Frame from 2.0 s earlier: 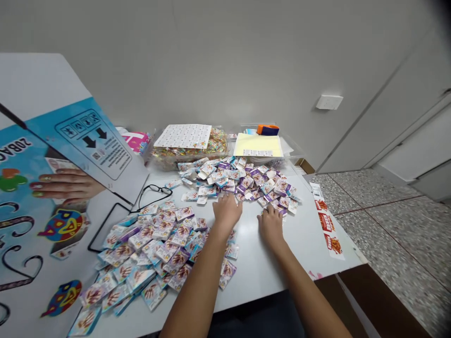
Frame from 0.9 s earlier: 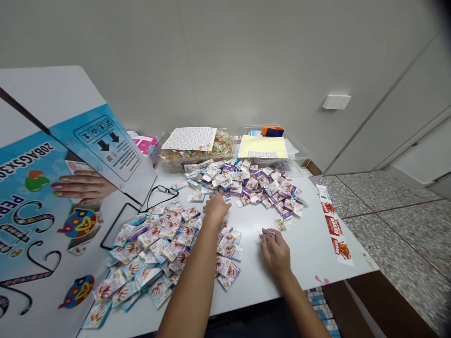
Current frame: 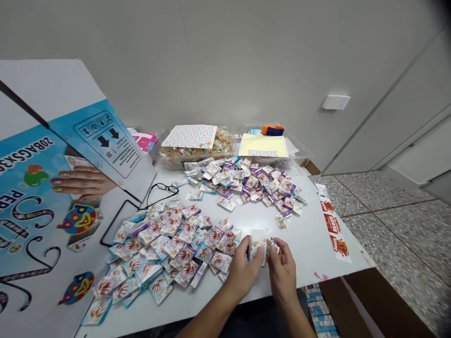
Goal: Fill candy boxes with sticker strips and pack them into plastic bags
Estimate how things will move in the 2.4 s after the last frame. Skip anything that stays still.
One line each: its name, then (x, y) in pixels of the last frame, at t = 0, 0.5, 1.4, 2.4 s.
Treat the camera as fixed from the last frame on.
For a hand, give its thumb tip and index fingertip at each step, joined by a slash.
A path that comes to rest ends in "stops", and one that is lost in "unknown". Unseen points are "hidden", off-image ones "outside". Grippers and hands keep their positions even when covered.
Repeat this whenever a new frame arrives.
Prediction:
small blue candy box: (256, 246) (249, 261) (245, 266) (250, 267)
folded sticker strip with candy packet: (271, 245) (271, 250) (264, 255) hidden
left hand: (265, 245)/(260, 242) (260, 265)/(261, 264) (258, 266)/(255, 273) (260, 277)/(262, 271)
right hand: (272, 245)/(271, 240) (271, 250)/(272, 244) (264, 261)/(262, 245) (269, 270)/(258, 264)

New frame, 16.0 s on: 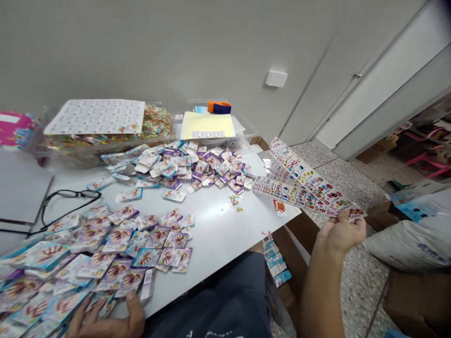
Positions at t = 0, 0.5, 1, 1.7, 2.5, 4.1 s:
stack of long sticker strips: (307, 188) (284, 211) (283, 214) (277, 229) (274, 234) (237, 294)
right hand: (341, 206)/(348, 216) (314, 240)/(317, 243) (306, 248)/(310, 253) (288, 262)/(290, 250) (279, 261)/(273, 250) (247, 327)/(234, 311)

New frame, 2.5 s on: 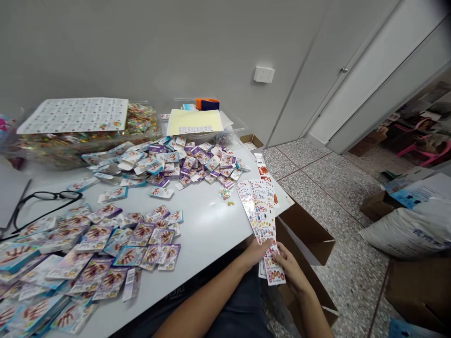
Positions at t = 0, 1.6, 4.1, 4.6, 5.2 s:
stack of long sticker strips: (263, 223) (210, 286) (255, 209) (216, 232) (216, 232)
left hand: (274, 237)/(272, 232) (233, 204)/(229, 190) (252, 193)/(247, 184) unknown
right hand: (271, 252)/(266, 242) (235, 321)/(224, 307) (265, 203)/(276, 204) (267, 196)/(262, 186) (267, 191)/(264, 189)

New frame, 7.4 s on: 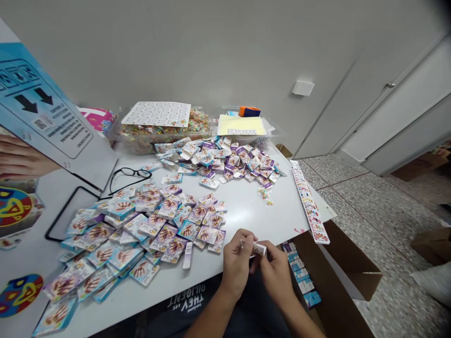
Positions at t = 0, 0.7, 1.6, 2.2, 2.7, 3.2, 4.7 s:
single colorful sticker strip: (256, 249) hidden (271, 218) (268, 228) (258, 244) hidden hidden
small blue candy box: hidden hidden hidden (248, 246) (243, 259) (243, 251) (248, 247)
small clear candy packet: (268, 202) (268, 202) (270, 218) (265, 230) (256, 247) hidden hidden
left hand: (251, 236)/(257, 246) (221, 192)/(218, 192) (222, 184)/(219, 177) (252, 254)/(251, 233) (258, 269)/(250, 255) (256, 256)/(249, 253) (246, 248)/(258, 240)
right hand: (255, 247)/(248, 246) (281, 214)/(273, 208) (275, 215)/(271, 209) (273, 223)/(275, 213) (260, 242)/(255, 235) (251, 257)/(245, 254) (247, 248)/(239, 256)

